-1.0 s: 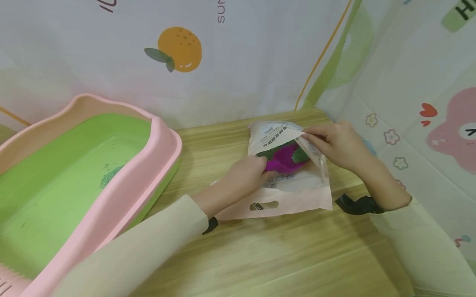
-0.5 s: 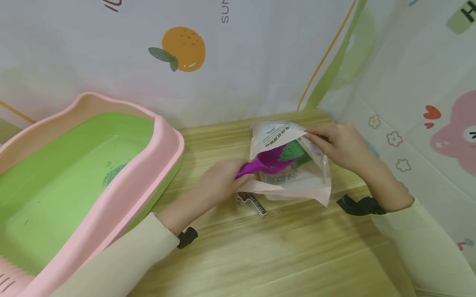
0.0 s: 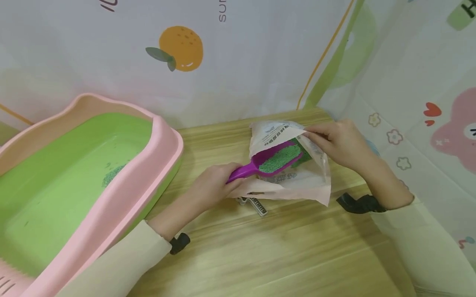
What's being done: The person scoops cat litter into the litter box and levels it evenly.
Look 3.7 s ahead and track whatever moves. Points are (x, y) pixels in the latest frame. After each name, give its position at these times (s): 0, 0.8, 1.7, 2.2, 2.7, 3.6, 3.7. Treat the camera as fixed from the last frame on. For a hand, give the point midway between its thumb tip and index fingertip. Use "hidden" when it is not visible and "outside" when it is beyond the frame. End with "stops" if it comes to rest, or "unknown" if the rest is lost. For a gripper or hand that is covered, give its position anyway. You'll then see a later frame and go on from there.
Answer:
purple plastic scoop: (266, 163) (263, 165) (234, 167) (150, 154) (66, 152) (48, 181) (48, 183)
left hand: (241, 176) (236, 180) (203, 187) (114, 184) (21, 188) (6, 202) (7, 202)

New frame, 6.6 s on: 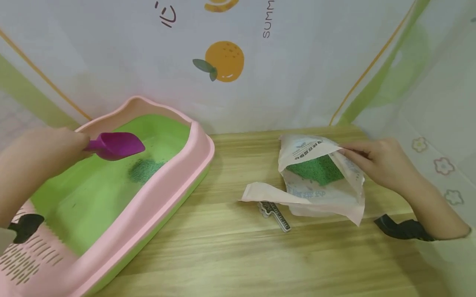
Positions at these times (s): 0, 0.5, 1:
purple plastic scoop: hidden (103, 139) (128, 144)

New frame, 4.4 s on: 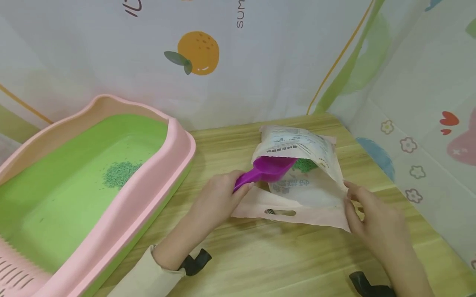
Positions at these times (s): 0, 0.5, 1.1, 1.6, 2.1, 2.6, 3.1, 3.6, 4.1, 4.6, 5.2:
purple plastic scoop: (266, 171) (266, 169) (269, 167) (276, 161) (280, 160) (283, 162) (286, 162) (292, 162) (299, 161) stops
left hand: (246, 185) (248, 183) (250, 182) (257, 176) (261, 167) (266, 165) (270, 165) (279, 167) (286, 173) (287, 170) (289, 170)
right hand: (344, 195) (333, 207) (339, 193) (336, 186) (337, 187) (342, 176) (342, 177) stops

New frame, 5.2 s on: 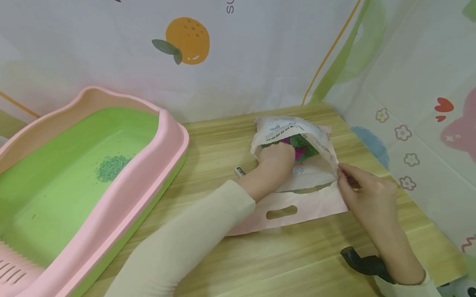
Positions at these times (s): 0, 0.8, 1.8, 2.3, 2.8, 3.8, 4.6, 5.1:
purple plastic scoop: (296, 150) (296, 148) (296, 146) (296, 145) (283, 146) (272, 150) (266, 157) hidden
left hand: (283, 162) (282, 161) (284, 158) (281, 157) (264, 155) (244, 164) (235, 172) unknown
right hand: (338, 170) (338, 170) (338, 170) (343, 164) (345, 159) stops

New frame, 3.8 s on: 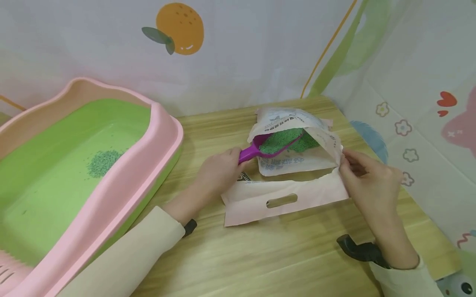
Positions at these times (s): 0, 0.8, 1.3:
left hand: (240, 160) (231, 168) unknown

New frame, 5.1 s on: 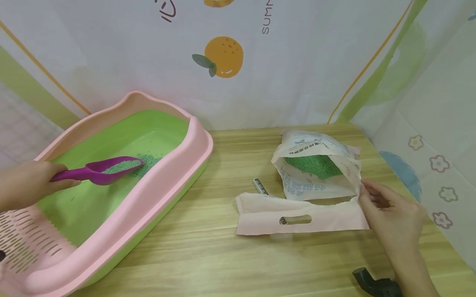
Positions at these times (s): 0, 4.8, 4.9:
purple plastic scoop: (99, 172) hidden (109, 138)

